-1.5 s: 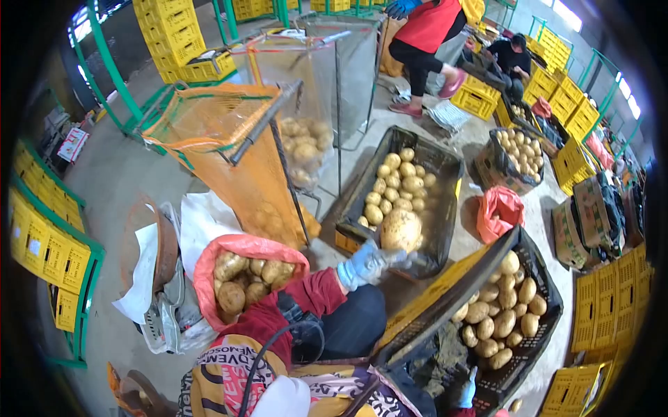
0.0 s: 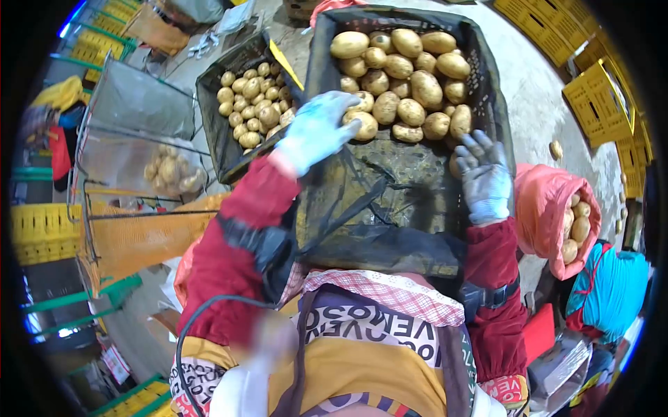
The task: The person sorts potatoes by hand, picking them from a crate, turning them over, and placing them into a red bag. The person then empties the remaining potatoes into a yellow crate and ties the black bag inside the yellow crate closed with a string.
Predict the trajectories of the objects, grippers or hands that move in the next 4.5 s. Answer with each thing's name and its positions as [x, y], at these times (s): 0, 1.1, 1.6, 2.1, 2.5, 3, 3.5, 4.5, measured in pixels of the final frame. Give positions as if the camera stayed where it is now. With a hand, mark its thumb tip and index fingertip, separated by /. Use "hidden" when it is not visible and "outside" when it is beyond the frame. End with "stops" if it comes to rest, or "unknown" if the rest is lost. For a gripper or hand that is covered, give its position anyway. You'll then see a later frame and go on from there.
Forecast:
round speckled potato: [360, 125] [406, 162] [386, 160] [357, 204] [365, 192] [360, 219] stops
oval yellow potato: [411, 112] [411, 112] [411, 112] [411, 112] [411, 112] [411, 112] [409, 116] [400, 164]
left hand: [359, 124]/[355, 100] [386, 181]/[383, 145] [378, 194]/[379, 128] [342, 143]/[336, 118] [336, 128]/[341, 116] [355, 135]/[354, 122] [363, 150]/[361, 132] [389, 183]/[390, 140]
right hand: [499, 143]/[476, 134] [420, 178]/[409, 138] [403, 196]/[411, 131] [359, 224]/[353, 186] [370, 215]/[361, 174] [381, 139]/[378, 131] [402, 117]/[413, 107] [396, 189]/[401, 137]

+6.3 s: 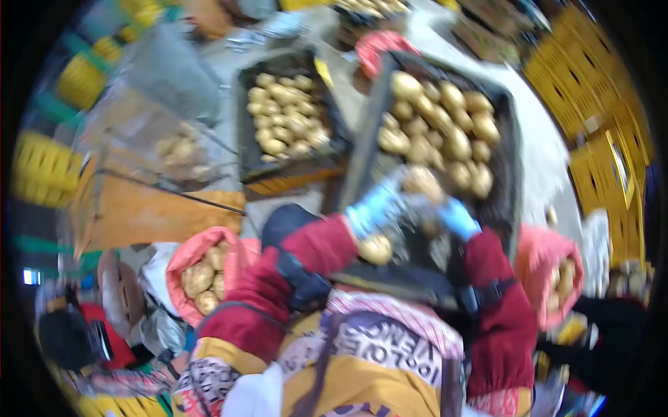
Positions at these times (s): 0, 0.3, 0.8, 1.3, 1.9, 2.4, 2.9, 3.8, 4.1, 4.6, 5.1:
oval yellow potato: [422, 185] [369, 155] [370, 154] [125, 81] hidden hidden hidden hidden hidden hidden hidden
small oval potato: hidden hidden hidden [422, 229] [422, 229] [422, 229] [422, 229] [396, 252] [416, 226] stops
large dirt-marked potato: hidden hidden hidden hidden hidden hidden [402, 189] [402, 189] [402, 179] [457, 188] [431, 202]
left hand: [425, 200]/[429, 177] [378, 158]/[390, 146] [380, 167]/[392, 140] [130, 71]/[134, 67] [393, 135]/[402, 129] [423, 142]/[428, 142] [400, 151]/[402, 148] [398, 138]/[402, 132] [402, 139]/[403, 132] [438, 180]/[446, 172] [428, 177]/[430, 186]
right hand: [433, 204]/[433, 199] [418, 244]/[408, 232] [405, 252]/[405, 244] [400, 236]/[399, 219] [440, 194]/[443, 184] [434, 191]/[445, 157] [445, 180]/[447, 176] [407, 250]/[405, 241] [393, 190]/[414, 169] [471, 178]/[445, 175] [455, 190]/[437, 181]

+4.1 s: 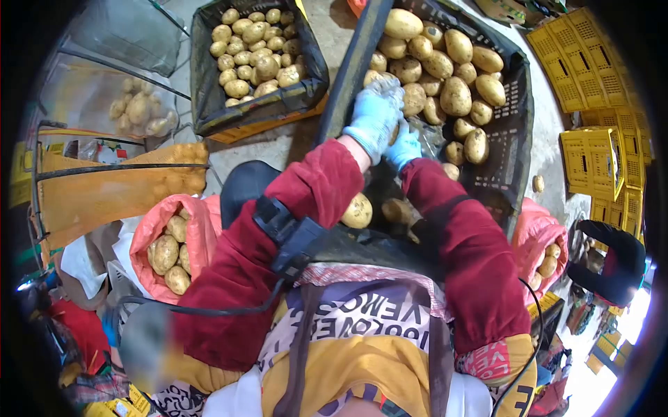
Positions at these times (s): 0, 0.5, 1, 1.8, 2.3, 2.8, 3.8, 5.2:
large dirt-marked potato: [392, 133] [471, 167] [434, 175] [421, 219] stops
oblong blemished potato: [476, 145] [476, 145] [476, 145] [476, 145] [476, 145] [476, 145] [476, 145] [469, 157]
left hand: [401, 88]/[401, 80] [447, 151]/[454, 138] [430, 140]/[430, 148] [385, 219]/[385, 212] [434, 182]/[442, 169] [462, 191]/[476, 162] outside [464, 153]/[470, 135]
right hand: [379, 143]/[405, 120] [479, 148]/[449, 138] [461, 160]/[440, 145] [440, 170]/[442, 165] [447, 184]/[449, 147] [458, 185]/[465, 154] [451, 176]/[453, 162] [478, 195]/[490, 154]

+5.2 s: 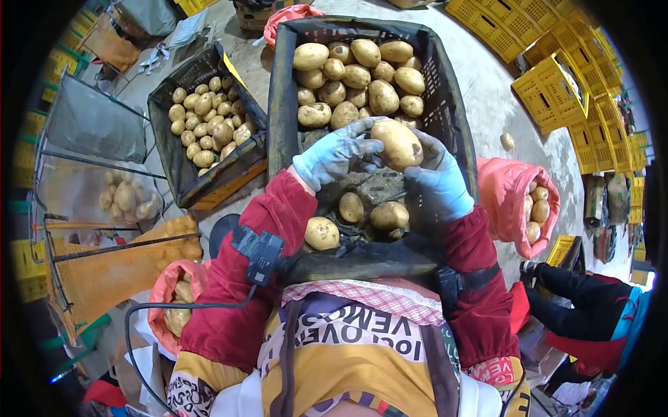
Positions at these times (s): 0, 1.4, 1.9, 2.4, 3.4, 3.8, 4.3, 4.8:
oblong blemished potato: [397, 144] [389, 165] [61, 143] hidden hidden hidden hidden hidden
round spotted potato: hidden hidden [394, 154] [394, 154] [402, 160] [391, 159] [219, 172] [131, 220]
left hand: [380, 143]/[387, 125] [397, 191]/[401, 159] [51, 140]/[61, 126] [283, 99]/[303, 93] [350, 121]/[361, 123] [395, 188]/[405, 148] [232, 193]/[214, 151] [154, 224]/[114, 203]
right hand: [408, 172]/[411, 132] [413, 162]/[407, 147] [405, 159]/[400, 151] [415, 152]/[413, 146] [420, 145]/[390, 145] [406, 163]/[394, 141] [392, 175]/[384, 161] [380, 183]/[374, 173]

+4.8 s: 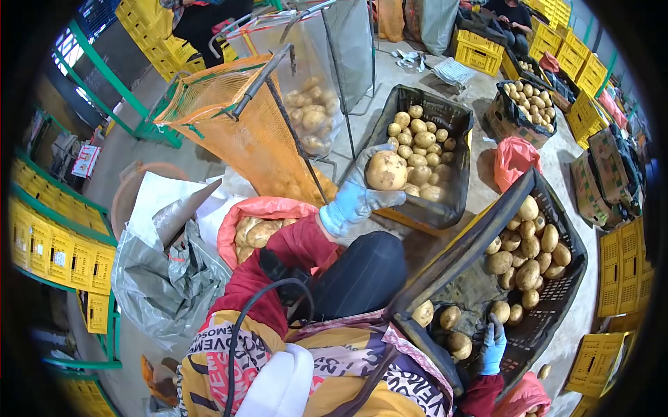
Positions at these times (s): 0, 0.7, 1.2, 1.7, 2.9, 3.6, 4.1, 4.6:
round spotted potato: [385, 171] [367, 191] [377, 195] [359, 10] hidden hidden hidden hidden
round pale potato: [500, 312] [500, 312] [500, 312] [500, 312] [509, 308] [511, 322] [502, 318] [441, 338]
left hand: [403, 200]/[390, 146] [362, 224]/[371, 156] [374, 218]/[380, 169] [381, 33]/[384, 33] [504, 324]/[511, 296] [496, 326]/[515, 299] [486, 332]/[512, 301] [434, 338]/[451, 331]
right hand: [491, 324]/[491, 314] [483, 327]/[484, 316] [479, 329]/[480, 320] [481, 329]/[483, 321] [538, 331]/[539, 323] [526, 331]/[513, 312] [512, 330]/[513, 314] [484, 320]/[484, 317]

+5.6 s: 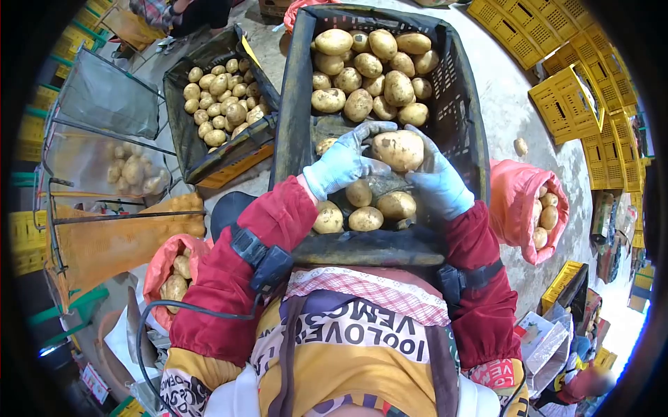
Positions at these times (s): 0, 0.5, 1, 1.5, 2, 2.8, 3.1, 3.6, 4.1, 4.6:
oval dirt-streaked potato: [398, 150] [404, 160] [412, 179] [418, 193] [422, 205] stops
oblong yellow potato: [328, 147] [328, 147] [328, 147] [313, 125] [389, 143] [85, 147] hidden hidden hidden hidden
smooth oval potato: [413, 115] [413, 115] [413, 115] [413, 115] [413, 115] [413, 115] [413, 115] [408, 117] [402, 119] [413, 143]
left hand: [391, 172]/[395, 130] [379, 176]/[396, 152] [358, 223]/[366, 196] [361, 216]/[360, 207] [369, 192]/[370, 178] [86, 142]/[86, 144] [93, 103]/[98, 88] [371, 113]/[371, 107] [363, 102]/[365, 97] [400, 146]/[408, 123]
right hand: [410, 179]/[405, 129] [416, 174]/[409, 139] [414, 218]/[415, 209] [332, 140]/[330, 120] [433, 138]/[399, 134] [393, 161]/[389, 153] [393, 163]/[388, 159] [415, 120]/[416, 103] [395, 122]/[403, 117] [442, 131]/[418, 124]

